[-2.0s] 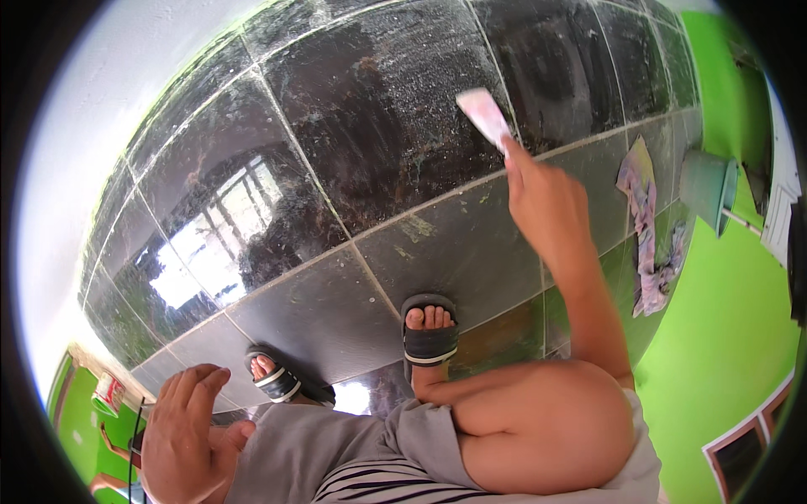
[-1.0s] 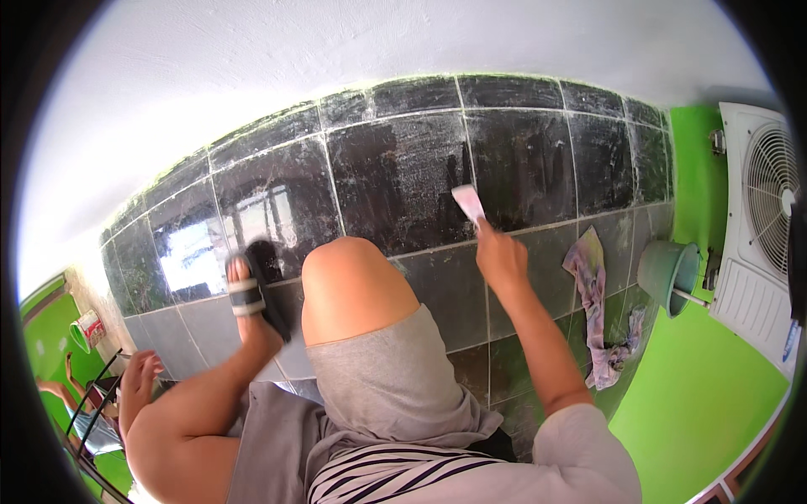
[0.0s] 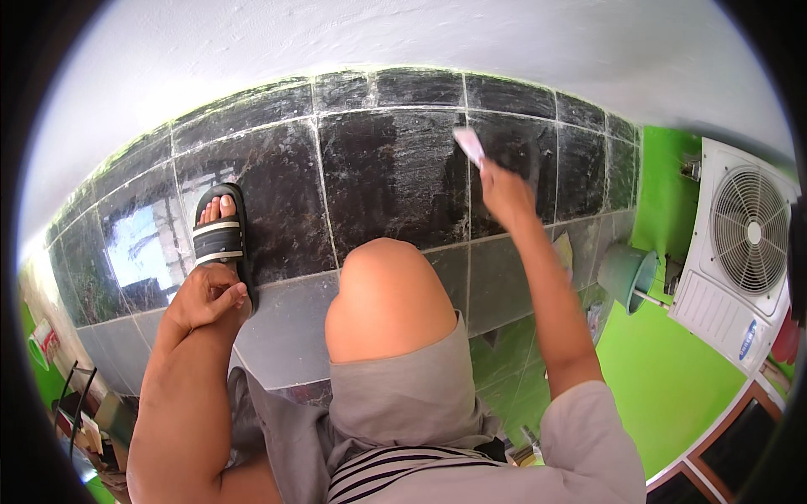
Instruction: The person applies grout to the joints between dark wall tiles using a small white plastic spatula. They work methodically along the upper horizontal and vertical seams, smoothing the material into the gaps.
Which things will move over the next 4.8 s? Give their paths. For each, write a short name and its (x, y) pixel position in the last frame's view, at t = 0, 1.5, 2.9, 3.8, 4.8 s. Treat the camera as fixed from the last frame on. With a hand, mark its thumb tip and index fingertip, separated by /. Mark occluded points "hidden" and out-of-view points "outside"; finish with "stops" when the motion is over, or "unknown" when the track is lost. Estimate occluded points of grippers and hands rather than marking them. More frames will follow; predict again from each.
small white plastic spatula: (470, 146) (455, 164) (473, 143) (483, 131) (486, 189)
right hand: (487, 173)/(483, 164) (469, 201)/(467, 188) (489, 173)/(487, 164) (496, 161)/(494, 153) (501, 208)/(499, 202)

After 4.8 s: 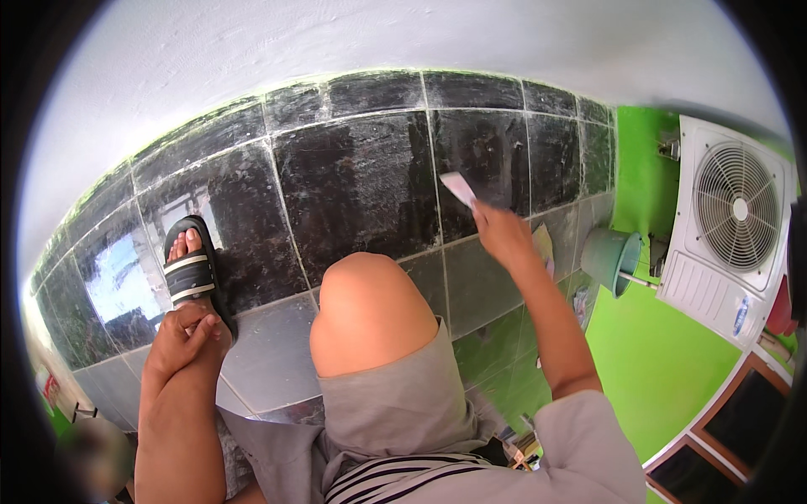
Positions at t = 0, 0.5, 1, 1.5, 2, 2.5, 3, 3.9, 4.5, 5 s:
small white plastic spatula: (459, 190) (465, 196) (459, 171) (468, 189) (474, 169) (485, 159) (473, 132) (452, 144) (454, 156) (446, 171)
left hand: (211, 319)/(215, 324) (212, 319)/(215, 326) (214, 317)/(217, 324) (213, 317)/(215, 324) (217, 317)/(217, 325) (218, 314)/(219, 322) (217, 315)/(218, 324) (215, 317)/(215, 325) (212, 315)/(216, 320) (205, 283)/(196, 260)
right hand: (476, 209)/(474, 202) (480, 216)/(478, 206) (474, 190)/(472, 180) (481, 209)/(480, 198) (491, 189)/(488, 178) (500, 181)/(497, 170) (486, 162)/(483, 152) (469, 166)/(466, 162) (469, 184)/(467, 175) (464, 203)/(464, 192)

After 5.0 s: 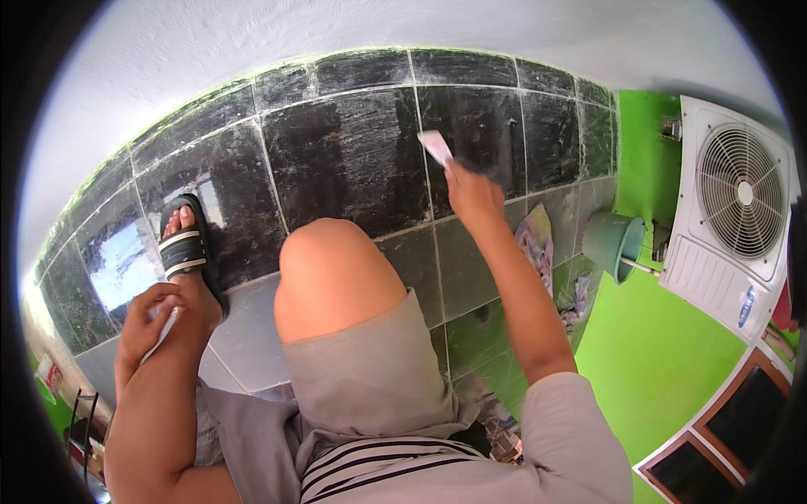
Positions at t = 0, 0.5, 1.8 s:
small white plastic spatula: (436, 147) (443, 147) (419, 160)
left hand: (196, 258)/(189, 236) (198, 258)/(164, 213) (320, 498)/(272, 451)
right hand: (455, 178)/(455, 168) (453, 173)/(452, 168) (430, 179)/(429, 170)

